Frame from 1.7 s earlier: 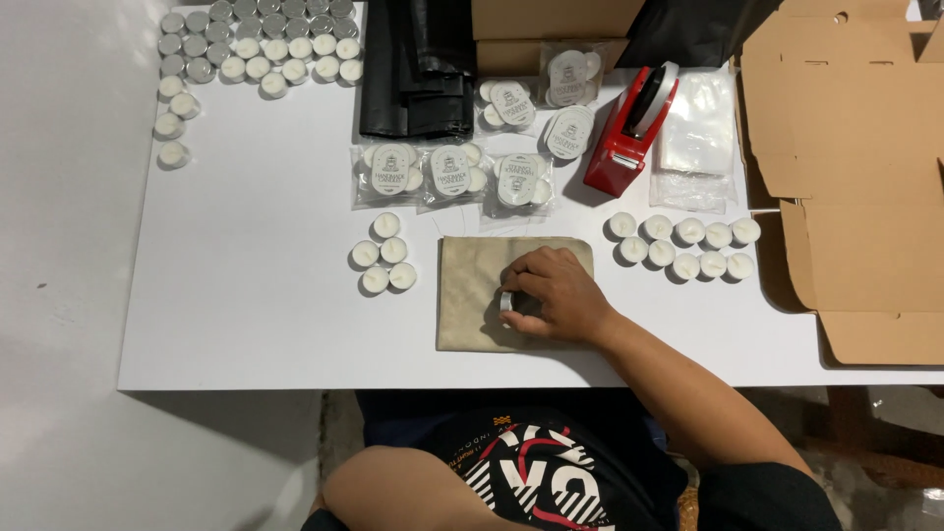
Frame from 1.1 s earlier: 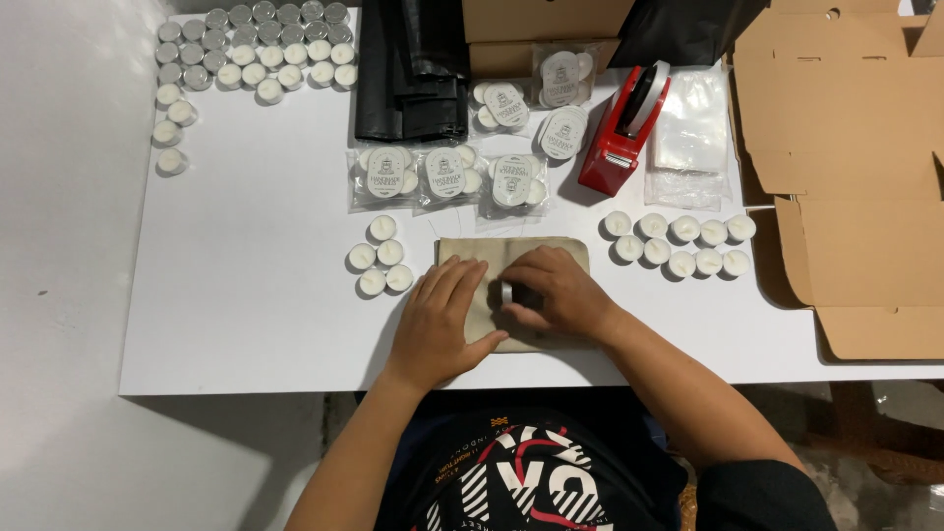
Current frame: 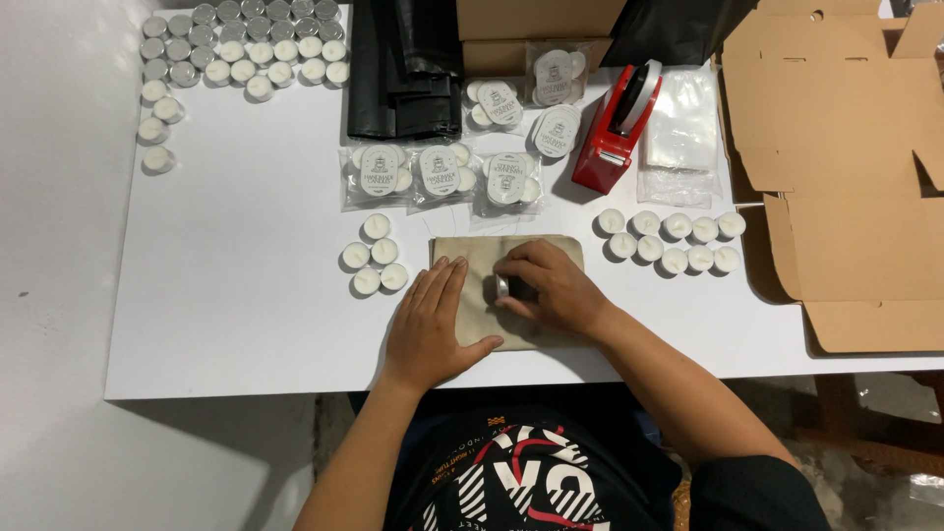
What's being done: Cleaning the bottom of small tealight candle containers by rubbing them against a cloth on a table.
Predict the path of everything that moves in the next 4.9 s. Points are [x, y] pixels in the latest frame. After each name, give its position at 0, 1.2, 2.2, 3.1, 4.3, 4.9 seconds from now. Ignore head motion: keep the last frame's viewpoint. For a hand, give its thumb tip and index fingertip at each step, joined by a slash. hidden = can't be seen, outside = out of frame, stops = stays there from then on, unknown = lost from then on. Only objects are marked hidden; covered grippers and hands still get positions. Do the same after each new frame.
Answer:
white tealight candle in metal cup: [503, 286] [500, 309] [623, 274] stops
white tealight candle in metal cup: [366, 280] [366, 280] [366, 280] [361, 286] [515, 270] [521, 262]
left hand: [500, 341]/[465, 264] [498, 342]/[467, 264] [503, 344]/[467, 269] [374, 297]/[368, 289] [508, 342]/[471, 263] [511, 343]/[470, 263]
right hand: [497, 303]/[500, 275] [493, 322]/[498, 296] [618, 284]/[626, 262] [603, 286]/[608, 276] [512, 295]/[504, 265] [515, 287]/[512, 257]

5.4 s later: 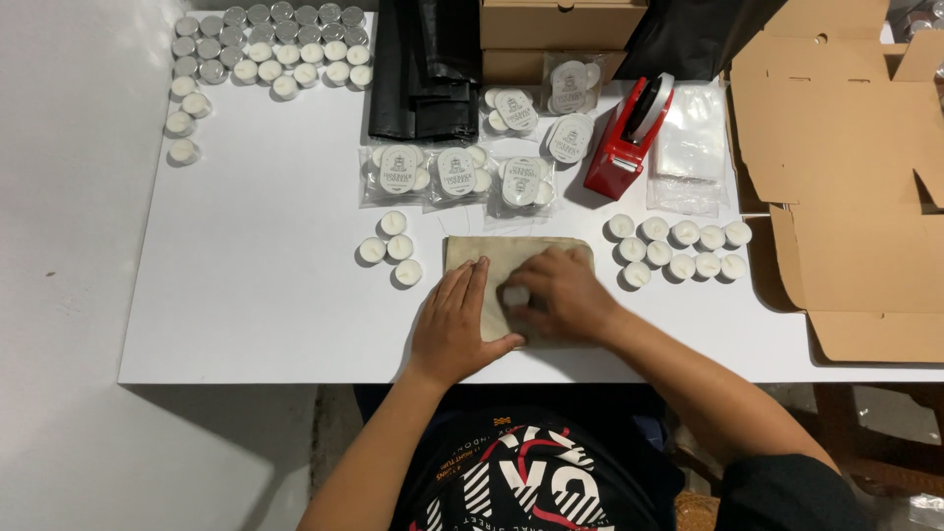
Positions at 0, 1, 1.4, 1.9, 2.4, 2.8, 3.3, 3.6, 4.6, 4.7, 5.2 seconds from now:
white tealight candle in metal cup: [515, 295] [515, 299] [516, 273] [515, 276] [516, 276] [516, 278] [514, 278] [511, 279] [510, 280] [511, 279] [523, 272]
right hand: [514, 307]/[512, 277] [509, 312]/[514, 284] [511, 291]/[513, 264] [508, 291]/[512, 261] [512, 285]/[512, 262] [514, 283]/[508, 262] [510, 290]/[509, 267] [509, 293]/[510, 266] [510, 285]/[509, 266] [506, 297]/[509, 269] [519, 286]/[517, 260]

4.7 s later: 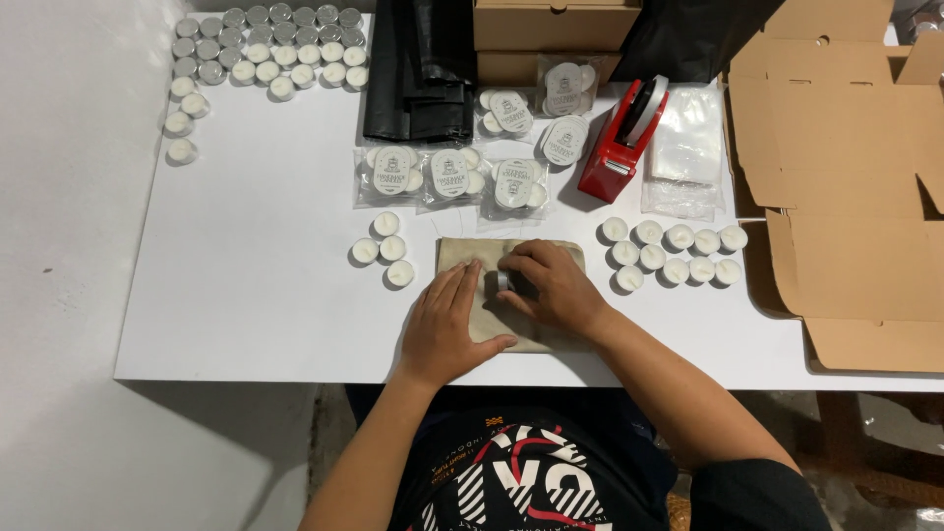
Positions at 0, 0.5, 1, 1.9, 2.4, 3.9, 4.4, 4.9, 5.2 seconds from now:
white tealight candle in metal cup: [503, 280] [515, 273] [509, 276] [601, 287] [654, 293] [637, 286] stops
white tealight candle in metal cup: [400, 273] [400, 273] [400, 273] [400, 273] [400, 273] [502, 297] [498, 297] [507, 276] [509, 269]
left hand: [513, 341]/[476, 264] [513, 340]/[477, 263] [508, 342]/[477, 263] [509, 341]/[475, 263] [517, 344]/[477, 267] [498, 338]/[481, 262] [484, 330]/[480, 261] [512, 339]/[481, 261] [516, 340]/[481, 262]
right hand: [498, 299]/[502, 271] [511, 288]/[509, 261] [502, 289]/[508, 269] [542, 336]/[527, 312] [651, 304]/[656, 292] [501, 313]/[496, 284] [498, 310]/[504, 286] [502, 300]/[499, 272] [504, 289]/[505, 265]

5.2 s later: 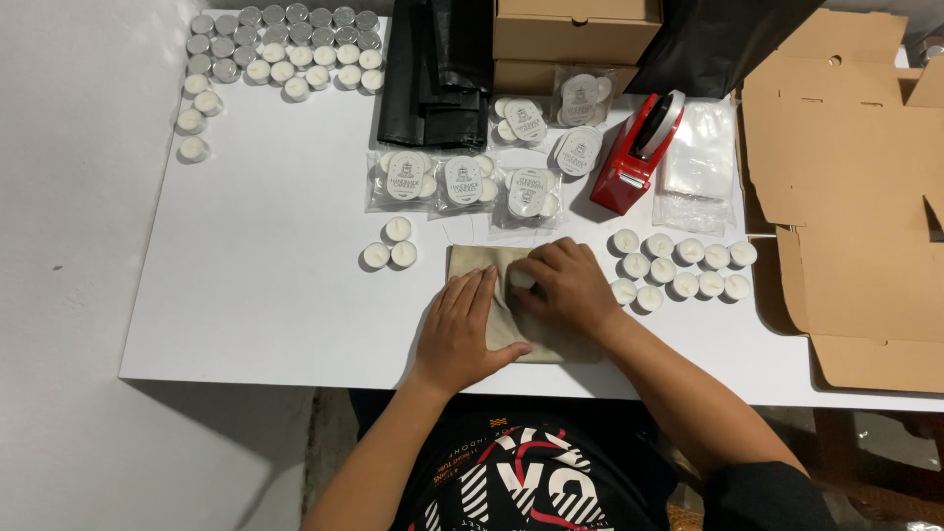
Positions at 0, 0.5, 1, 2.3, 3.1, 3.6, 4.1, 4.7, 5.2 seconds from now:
white tealight candle in metal cup: [521, 277] [504, 309] [524, 268] [499, 317] [516, 288] [538, 268] [503, 317] [531, 274] [514, 301]
right hand: [514, 297]/[515, 272] [500, 313]/[496, 286] [520, 289]/[518, 261] [501, 323]/[492, 298] [515, 302]/[512, 277] [535, 286]/[531, 260] [509, 323]/[500, 297] [527, 292]/[527, 266] [520, 312]/[515, 286]

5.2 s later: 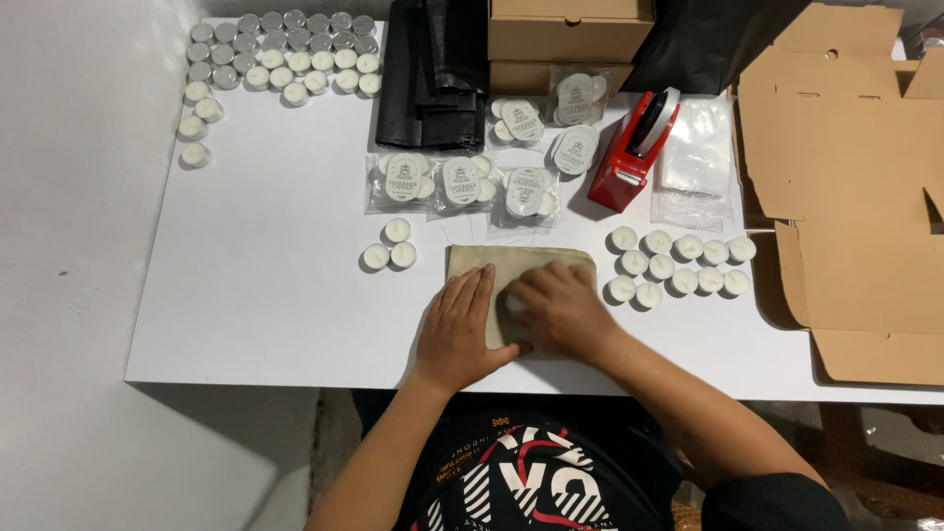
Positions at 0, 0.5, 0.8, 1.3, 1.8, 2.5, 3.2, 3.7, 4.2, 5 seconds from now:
white tealight candle in metal cup: [515, 301] [538, 268] [546, 261] [514, 315] [560, 253] [545, 302] [685, 308] stops
white tealight candle in metal cup: [375, 257] [375, 257] [375, 257] [375, 257] [375, 257] [375, 257] [375, 257] [377, 261] [511, 300] [499, 318]
left hand: [512, 346]/[490, 268] [521, 347]/[490, 267] [526, 348]/[491, 268] [515, 347]/[491, 268] [526, 349]/[489, 269] [526, 350]/[491, 268] [511, 335]/[485, 278] [383, 273]/[374, 253] [508, 331]/[498, 282] [526, 392]/[505, 358]
right hand: [521, 312]/[515, 286] [539, 286]/[535, 262] [544, 283]/[542, 258] [520, 320]/[514, 294] [553, 270]/[551, 242] [546, 322]/[544, 289] [677, 319]/[694, 316] [599, 322]/[615, 334] [526, 321]/[519, 287] [505, 319]/[497, 297]

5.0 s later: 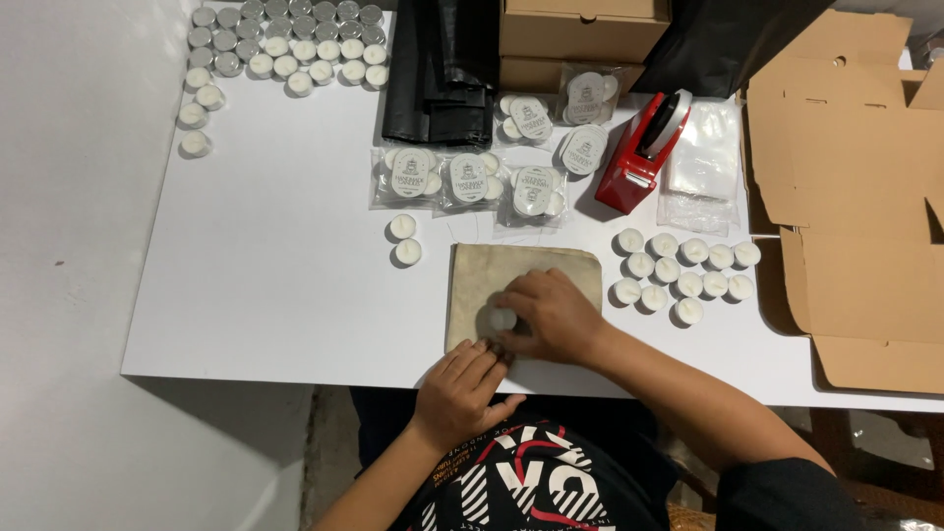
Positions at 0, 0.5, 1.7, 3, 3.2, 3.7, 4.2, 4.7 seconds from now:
white tealight candle in metal cup: [501, 317] [512, 288] [523, 285] [569, 257] [529, 312] [556, 258] [508, 322] [565, 247]
right hand: [507, 319]/[500, 296] [509, 303]/[506, 277] [518, 300]/[520, 272] [554, 279]/[559, 251] [526, 322]/[526, 298] [542, 275]/[548, 257] [508, 323]/[510, 298] [549, 267]/[554, 248]

